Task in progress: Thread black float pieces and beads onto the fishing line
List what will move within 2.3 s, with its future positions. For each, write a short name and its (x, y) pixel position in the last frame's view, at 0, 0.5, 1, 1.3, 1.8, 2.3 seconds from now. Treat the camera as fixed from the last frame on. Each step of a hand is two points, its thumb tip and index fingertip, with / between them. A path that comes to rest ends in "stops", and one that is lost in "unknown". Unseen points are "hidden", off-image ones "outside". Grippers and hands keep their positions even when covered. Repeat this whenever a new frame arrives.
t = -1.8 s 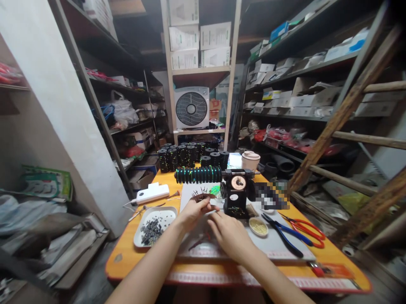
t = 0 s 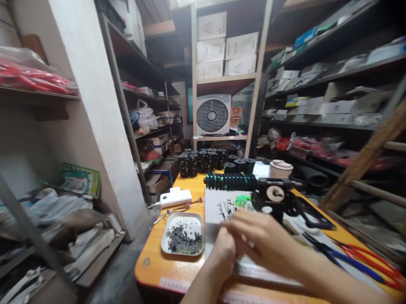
bunch of fishing lines with black float pieces: (226, 212) (237, 216) (240, 224) (238, 227) (238, 228) (232, 220)
left hand: (243, 223)/(245, 218) (256, 258)/(259, 273) (258, 276)/(261, 294) (261, 281)/(262, 301) (256, 280)/(262, 303) (245, 261)/(255, 276)
right hand: (231, 227)/(221, 228) (227, 173)/(225, 169) (230, 179)/(229, 173) (228, 176)/(228, 169) (263, 235)/(258, 230) (267, 228)/(261, 236)

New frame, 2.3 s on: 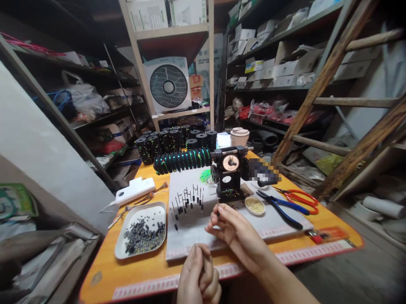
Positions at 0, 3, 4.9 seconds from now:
bunch of fishing lines with black float pieces: (188, 203) (189, 193) (189, 193)
left hand: (199, 244)/(210, 253) (230, 256)/(239, 263) (127, 244)/(132, 240)
right hand: (217, 206)/(215, 212) (181, 153)/(182, 148) unknown

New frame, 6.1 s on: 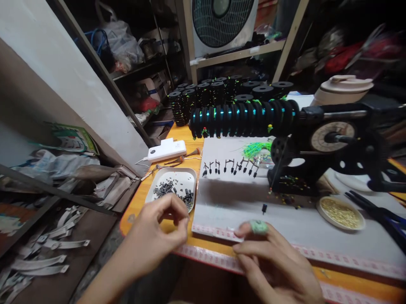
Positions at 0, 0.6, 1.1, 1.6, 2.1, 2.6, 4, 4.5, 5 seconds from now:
single fishing line with black float piece and beads: (264, 209) (277, 218) (294, 222) (273, 214) (274, 216) (273, 214) hidden hidden (280, 209)
left hand: (181, 218)/(181, 224) (180, 263)/(177, 280) (235, 277)/(229, 283) (248, 283)/(230, 274) (248, 278)/(224, 266) (251, 282)/(223, 270) unknown
right hand: (242, 255)/(235, 261) outside outside (271, 299)/outside (268, 298)/outside (261, 299)/(250, 300) (357, 211)/(339, 213) (358, 208)/(354, 215) (315, 273)/(298, 279)

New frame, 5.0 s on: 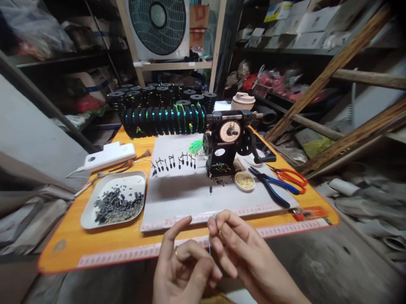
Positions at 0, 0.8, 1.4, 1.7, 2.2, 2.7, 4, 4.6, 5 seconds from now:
single fishing line with black float piece and beads: (211, 189) (193, 192) (200, 192) (194, 193) (202, 192) (207, 197) (205, 200) (208, 195) (216, 199)
tiny brass swivel: (219, 231) (205, 247) (203, 253) (195, 264) hidden hidden hidden hidden hidden
left hand: (206, 251)/(189, 220) (207, 261)/(188, 222) (203, 259)/(184, 224) (191, 274)/(176, 238) (200, 283)/(194, 264) (198, 262)/(211, 258) (218, 255)/(227, 248) (197, 226)/(207, 233) (223, 244)/(237, 219)
right hand: (219, 222)/(215, 232) (203, 237)/(209, 254) (203, 246)/(206, 256) (210, 269)/(205, 278) (202, 278)/(195, 289) outside (217, 246)/(235, 237) (225, 236)/(226, 235) (243, 238)/(242, 239)

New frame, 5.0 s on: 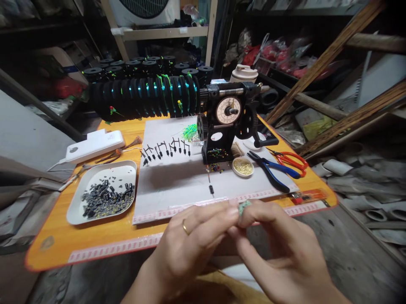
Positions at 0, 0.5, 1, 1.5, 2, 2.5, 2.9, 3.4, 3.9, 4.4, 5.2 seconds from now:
single fishing line with black float piece and beads: (211, 189) (201, 193) (189, 199) (183, 195) (181, 186) (189, 187) (186, 188) (183, 187) (183, 184) (187, 189) (182, 187)
tiny brass swivel: hidden hidden hidden hidden hidden (206, 199) (203, 199) (200, 198) (194, 197) (192, 199) (196, 211)
left hand: (218, 236)/(234, 214) (212, 213)/(228, 198) (207, 219)/(215, 224) (201, 216)/(205, 223) (192, 201)/(199, 202) (201, 203)/(206, 203) (195, 198)/(197, 204) (194, 203)/(200, 206) (189, 200)/(193, 205) (191, 195)/(190, 202) (190, 215)/(197, 215)
right hand: (240, 230)/(240, 233) (240, 215)/(237, 221) (232, 215)/(248, 215) (232, 216)/(219, 228) (224, 208)/(216, 213) (217, 208)/(218, 225) (204, 200)/(197, 201) (205, 203)/(202, 216) (201, 201)/(194, 207) (201, 200)/(188, 196) (204, 210)/(198, 216)

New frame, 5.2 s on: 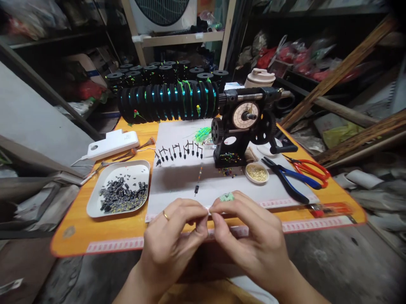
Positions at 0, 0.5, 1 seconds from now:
left hand: (203, 218)/(211, 218) (197, 215)/(204, 221) (203, 216)/(206, 222)
right hand: (218, 214)/(213, 220) (210, 216)/(205, 223) (218, 220)/(210, 210)

